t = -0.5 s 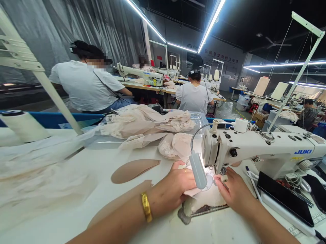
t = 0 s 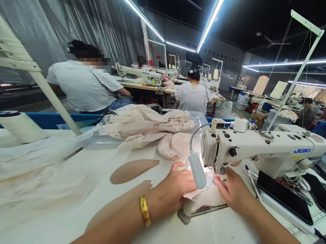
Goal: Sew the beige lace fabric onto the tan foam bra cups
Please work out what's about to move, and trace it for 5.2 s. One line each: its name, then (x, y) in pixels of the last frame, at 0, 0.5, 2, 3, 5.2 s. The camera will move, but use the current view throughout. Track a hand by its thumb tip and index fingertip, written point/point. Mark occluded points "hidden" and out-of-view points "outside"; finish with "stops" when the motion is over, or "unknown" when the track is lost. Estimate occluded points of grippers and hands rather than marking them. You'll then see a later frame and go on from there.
lace-covered foam bra cup: (204, 190) (204, 185) (194, 165) (184, 183) (169, 151)
left hand: (186, 194)/(200, 193) (188, 192)/(196, 192) (174, 158)/(184, 156) (189, 193)/(196, 199) (36, 156)/(25, 143)
right hand: (219, 179)/(215, 181) (220, 180)/(217, 184) (215, 186)/(210, 189) (223, 178)/(220, 182) unknown

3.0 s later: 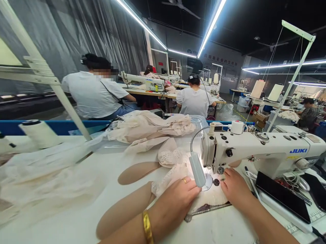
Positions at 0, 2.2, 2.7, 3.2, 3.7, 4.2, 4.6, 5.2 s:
lace-covered foam bra cup: (186, 184) (171, 154) stops
beige lace fabric piece: hidden (22, 212) outside outside outside outside outside (187, 231)
dark metal thread snips: hidden hidden hidden (183, 238) (181, 232) (195, 226) (207, 217) (237, 182)
left hand: (190, 193)/(198, 199) (58, 159)/(49, 148) unknown

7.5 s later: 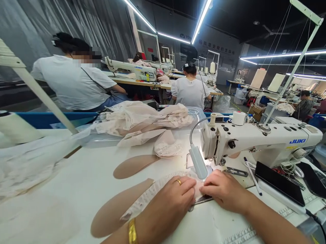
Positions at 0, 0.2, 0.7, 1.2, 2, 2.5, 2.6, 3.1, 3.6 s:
beige lace fabric piece: (166, 192) (165, 193) (163, 192) (164, 187) (181, 176) (183, 177) (183, 177) (190, 192) (166, 241)
tan foam cup piece: hidden hidden hidden hidden (198, 189) (198, 190) (198, 190) (186, 199) outside
left hand: (191, 193)/(192, 202) (192, 193)/(192, 200) (192, 192)/(195, 197) (195, 189)/(200, 191) (199, 177)/(204, 181) (190, 176)/(200, 182) (191, 175)/(199, 180) (168, 201)/(181, 207) (156, 230)/(168, 212)
right hand: (210, 188)/(202, 195) (211, 188)/(203, 194) (211, 187)/(200, 190) (211, 187)/(204, 191) (216, 184)/(210, 189) (216, 184)/(211, 187) (216, 184)/(211, 187) (191, 194)/(195, 180) outside/(182, 223)

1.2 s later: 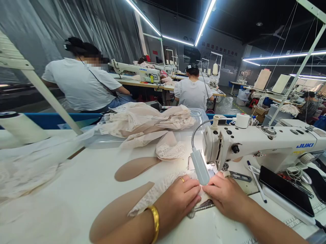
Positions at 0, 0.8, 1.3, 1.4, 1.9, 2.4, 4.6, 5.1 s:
beige lace fabric piece: (166, 190) (182, 179) (185, 179) (185, 179) (192, 197) outside (192, 220) (209, 218)
tan foam cup piece: hidden (200, 194) (200, 194) (200, 194) (189, 204) outside hidden (206, 208)
left hand: (197, 193)/(202, 195) (201, 181)/(206, 184) (192, 179)/(202, 186) (193, 178)/(201, 183) (169, 206)/(182, 212) (156, 240)/(169, 218) unknown
right hand: (214, 191)/(206, 195) (218, 188)/(212, 193) (219, 188)/(214, 191) (218, 187)/(213, 190) (192, 199)/(197, 184) outside/(184, 230) (204, 234)/(201, 213) (216, 191)/(207, 202)

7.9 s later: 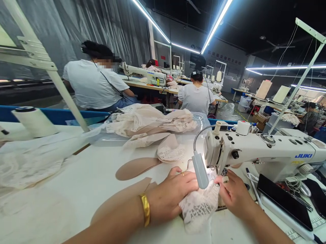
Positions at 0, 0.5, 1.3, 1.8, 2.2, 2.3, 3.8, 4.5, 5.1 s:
beige lace fabric piece: (200, 201) (200, 194) (204, 194) (202, 187) (203, 189) (204, 189) (203, 186) (193, 171) (192, 169)
beige lace fabric piece: (38, 218) (38, 218) (38, 218) (38, 218) (38, 218) (38, 218) (38, 218) (38, 218) outside
tan foam cup piece: (201, 197) (199, 198) (201, 198) (202, 190) (203, 192) (204, 192) (199, 181) (192, 167) (193, 169)
left hand: (184, 206)/(194, 202) (196, 213)/(194, 194) (183, 203)/(193, 205) (187, 193)/(197, 197) (188, 191)/(195, 196) (188, 190)/(196, 196) (197, 207)/(194, 213) (199, 189)/(199, 191) outside/(56, 227)
right hand: (224, 185)/(217, 189) (203, 211)/(204, 196) (215, 185)/(212, 195) (212, 190)/(208, 190) (215, 187)/(212, 189) (216, 185)/(213, 187) (212, 200)/(210, 208) (215, 188)/(209, 191) (217, 193)/(211, 190)

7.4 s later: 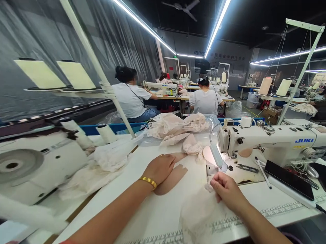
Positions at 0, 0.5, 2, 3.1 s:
beige lace fabric piece: (200, 211) (200, 209) (199, 178) (204, 185)
right hand: (208, 180)/(214, 187) (213, 175)/(213, 183) (226, 176)/(225, 181) (224, 181)/(222, 185)

